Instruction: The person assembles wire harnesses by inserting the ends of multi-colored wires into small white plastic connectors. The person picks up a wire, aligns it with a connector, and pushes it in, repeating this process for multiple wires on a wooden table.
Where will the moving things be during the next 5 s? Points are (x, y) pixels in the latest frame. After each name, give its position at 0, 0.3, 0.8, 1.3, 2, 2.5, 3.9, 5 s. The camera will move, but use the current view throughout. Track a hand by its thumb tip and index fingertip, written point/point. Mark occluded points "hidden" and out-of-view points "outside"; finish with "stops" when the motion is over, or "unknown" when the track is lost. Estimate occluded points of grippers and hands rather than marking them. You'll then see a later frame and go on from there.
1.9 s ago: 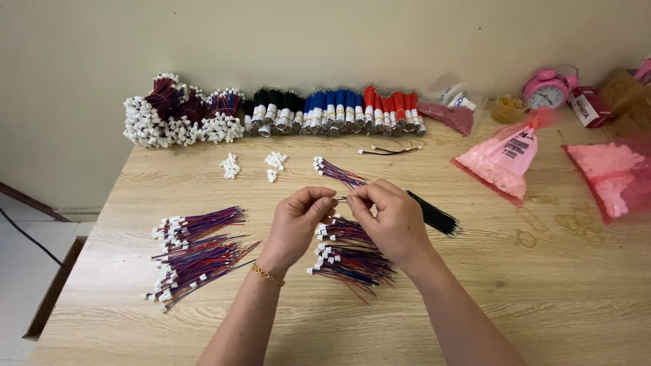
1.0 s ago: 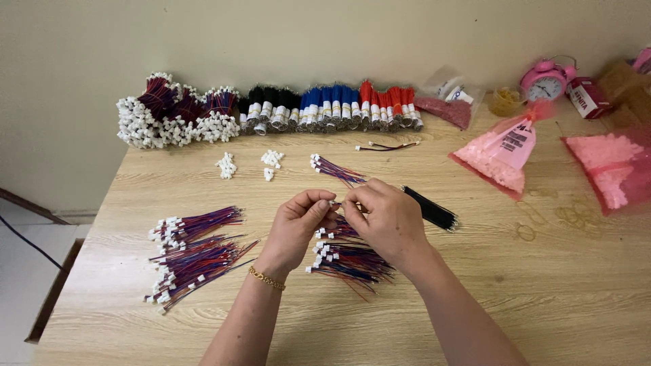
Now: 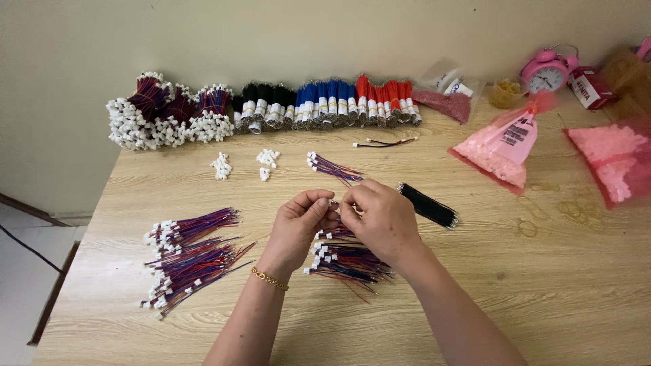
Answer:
few black wires: hidden hidden hidden hidden hidden hidden (424, 171) (351, 188)
left hand: (325, 201)/(333, 197) (325, 201)/(332, 196) (328, 203)/(334, 198) (327, 200)/(333, 195) (322, 201)/(326, 195) (327, 201)/(330, 195) (331, 215)/(329, 213) (315, 183)/(312, 181)
right hand: (343, 203)/(347, 209) (342, 201)/(346, 204) (341, 202)/(347, 207) (344, 201)/(347, 206) (342, 202)/(346, 207) (344, 203)/(347, 209) (423, 169)/(426, 170) (355, 194)/(350, 193)

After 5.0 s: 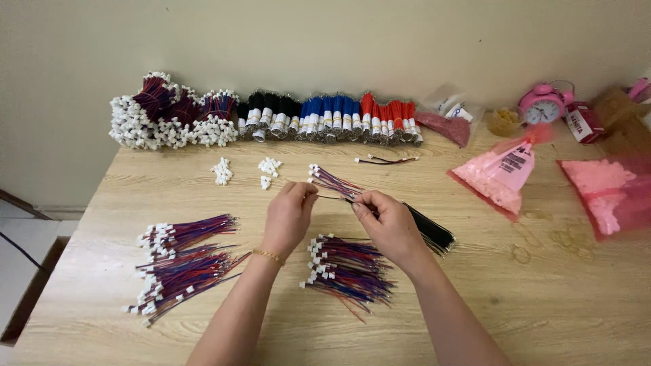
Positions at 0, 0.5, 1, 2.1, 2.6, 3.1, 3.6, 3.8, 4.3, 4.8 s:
red and blue wires with white connector: (325, 196) (331, 219) (330, 219) (332, 220) (337, 216) hidden hidden hidden hidden hidden
red and blue wires with white connector: hidden hidden hidden hidden hidden hidden (330, 188) (329, 190) (323, 202) (324, 211)
few black wires: (355, 203) (343, 217) (346, 217) (352, 208) (350, 205) (356, 197) (363, 195) (360, 197) (354, 204) (346, 212)
left hand: (317, 196)/(314, 193) (326, 216)/(327, 212) (325, 215)/(326, 214) (320, 216)/(327, 211) (329, 214)/(334, 208) (326, 224)/(326, 220) (316, 183)/(312, 178) (315, 186)/(313, 186) (310, 199)/(311, 197) (315, 212)/(318, 202)
right hand: (358, 210)/(354, 209) (343, 219)/(341, 218) (336, 223)/(338, 217) (343, 219)/(346, 220) (346, 214)/(348, 216) (353, 202)/(345, 204) (359, 199)/(357, 200) (355, 201)/(352, 200) (349, 207)/(346, 210) (340, 209)/(338, 214)

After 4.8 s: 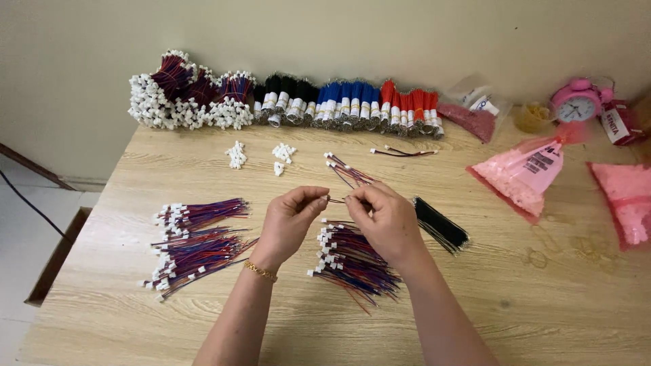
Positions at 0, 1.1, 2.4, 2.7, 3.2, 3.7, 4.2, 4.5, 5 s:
red and blue wires with white connector: (334, 200) (334, 207) (345, 208) (345, 209) hidden hidden hidden hidden hidden
red and blue wires with white connector: hidden (384, 190) (384, 190) (384, 190) (382, 192) (364, 194) (343, 201) stops
left hand: (325, 201)/(328, 191) (330, 209)/(333, 200) (341, 210)/(345, 204) (340, 211)/(344, 206) (339, 215)/(340, 208) (354, 189)/(357, 182) (336, 201)/(339, 190) (333, 206)/(338, 195) (334, 206)/(339, 197)
right hand: (351, 200)/(348, 205) (345, 202)/(345, 206) (355, 208)/(356, 212) (354, 207)/(354, 212) (372, 202)/(383, 209) (372, 202)/(374, 200) (358, 197)/(353, 196) (356, 200)/(356, 201) (352, 204)/(354, 207)

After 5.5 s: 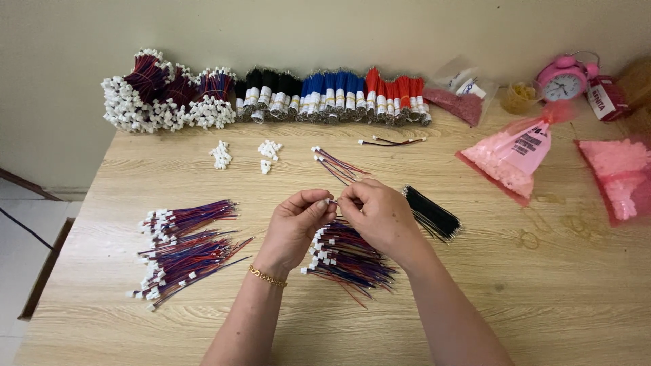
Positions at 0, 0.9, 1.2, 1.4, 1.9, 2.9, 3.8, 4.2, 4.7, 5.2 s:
red and blue wires with white connector: (331, 202) (330, 208) (354, 217) (354, 217) hidden hidden hidden hidden hidden hidden
red and blue wires with white connector: hidden hidden (339, 170) (339, 170) (339, 170) (341, 169) (341, 194) (338, 199) (337, 198) (331, 197)
few black wires: hidden hidden hidden hidden (396, 205) (414, 170) (356, 193) stops
left hand: (324, 202)/(327, 193) (326, 209)/(327, 201) (331, 217)/(335, 209) (329, 215)/(332, 212) (311, 169)/(312, 157) (315, 169)/(314, 168) (334, 198)/(337, 193) (330, 197)/(336, 197) (330, 198)/(336, 198) (320, 194)/(326, 189)
right hand: (340, 201)/(345, 207) (337, 203)/(342, 209) (390, 215)/(396, 216) (401, 225)/(407, 224) (401, 209)/(404, 209) (418, 183)/(414, 184) (355, 193)/(354, 201) (345, 200)/(344, 202) (348, 201)/(345, 197) (345, 199)/(348, 198)

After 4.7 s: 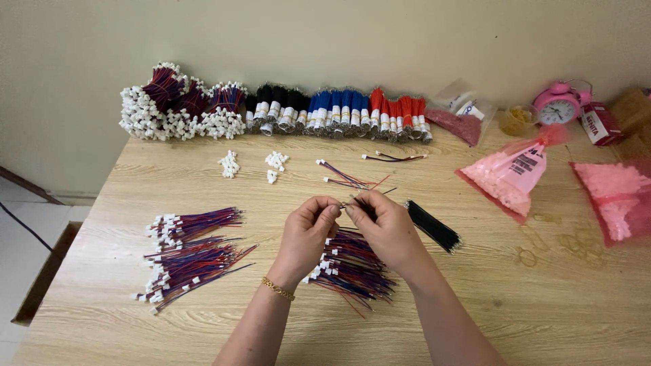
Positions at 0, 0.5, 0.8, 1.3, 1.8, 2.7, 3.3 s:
red and blue wires with white connector: (347, 184) (347, 184) (347, 184) (347, 184) (347, 184) (335, 179) (337, 198)
few black wires: (356, 206) (357, 206) (356, 206) (356, 209) (348, 208) (364, 193) (355, 204)
left hand: (334, 208)/(339, 208) (324, 203)/(331, 199) (328, 201)/(336, 204) (328, 201)/(339, 207) (333, 208)/(337, 215) (324, 183)/(323, 179) (333, 201)/(335, 203)
right hand: (352, 210)/(349, 207) (349, 208)/(351, 207) (349, 207)/(352, 206) (348, 211)/(350, 211) (344, 213)/(343, 211) (362, 194)/(360, 192) (348, 206)/(346, 206)

